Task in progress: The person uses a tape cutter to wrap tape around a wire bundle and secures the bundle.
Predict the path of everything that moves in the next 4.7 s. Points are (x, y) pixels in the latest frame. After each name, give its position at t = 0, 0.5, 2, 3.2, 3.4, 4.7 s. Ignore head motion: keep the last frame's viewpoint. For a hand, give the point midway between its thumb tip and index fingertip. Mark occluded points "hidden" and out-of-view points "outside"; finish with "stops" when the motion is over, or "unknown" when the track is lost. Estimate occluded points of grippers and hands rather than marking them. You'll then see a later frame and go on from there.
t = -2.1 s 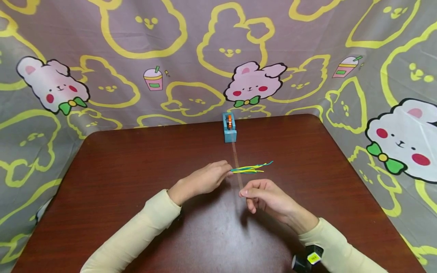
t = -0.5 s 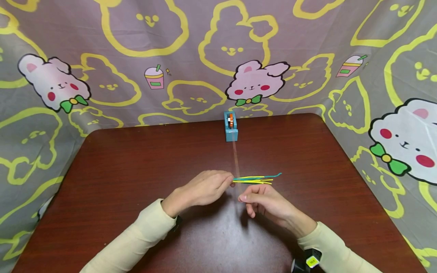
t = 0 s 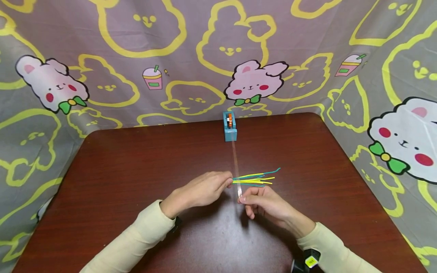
right hand: (241, 204) (240, 202) (239, 185) (242, 181) (244, 184) (248, 188)

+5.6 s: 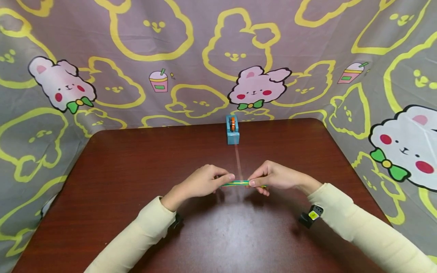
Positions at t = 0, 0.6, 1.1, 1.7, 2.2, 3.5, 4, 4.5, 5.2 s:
left hand: (234, 181) (232, 176) (230, 182) (230, 184) (232, 182) (232, 182) (231, 180) (229, 172) (229, 169)
right hand: (250, 188) (248, 188) (247, 187) (247, 185) (249, 165) (251, 183) (251, 183) (250, 182) (248, 181)

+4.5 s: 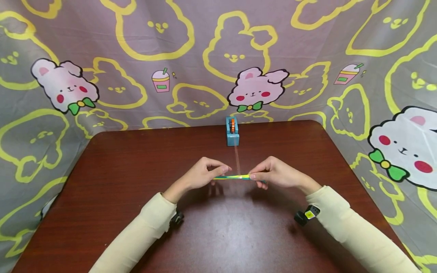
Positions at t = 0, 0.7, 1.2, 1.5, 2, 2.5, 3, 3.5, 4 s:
right hand: (250, 181) (248, 179) (247, 177) (246, 175) (246, 172) (248, 165) (246, 160) (247, 165) (247, 168)

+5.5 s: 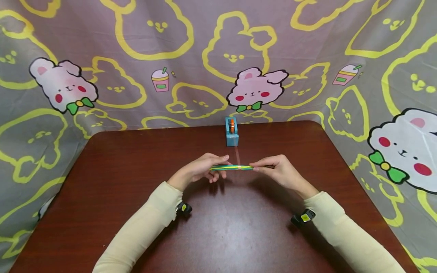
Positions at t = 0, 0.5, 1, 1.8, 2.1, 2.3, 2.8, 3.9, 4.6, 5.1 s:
right hand: (252, 169) (255, 170) (251, 162) (249, 150) (247, 158) (248, 163) (248, 165) (246, 163) (245, 163) (244, 156)

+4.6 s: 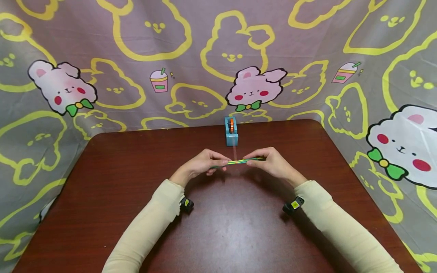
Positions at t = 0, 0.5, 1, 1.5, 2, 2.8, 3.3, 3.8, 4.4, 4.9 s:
left hand: (229, 163) (230, 163) (231, 161) (230, 160) (229, 159) (225, 150) (227, 154) stops
right hand: (245, 162) (244, 155) (243, 151) (244, 160) (245, 160) (244, 159) (244, 158) (243, 157) (247, 142) (247, 146)

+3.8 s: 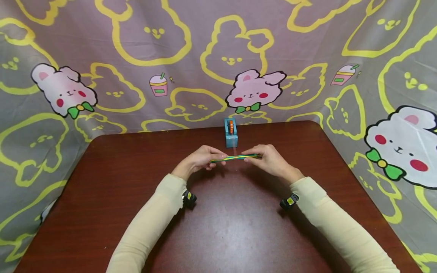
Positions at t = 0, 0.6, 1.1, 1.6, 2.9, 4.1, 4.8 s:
bundle of yellow and green wires: (236, 157) (236, 156) (235, 156) (236, 156) (234, 152) (234, 152) (234, 148)
left hand: (227, 158) (226, 157) (226, 157) (227, 156) (222, 144) (225, 152) (224, 149)
right hand: (243, 159) (246, 144) (246, 147) (245, 155) (244, 153) (244, 152) (247, 138)

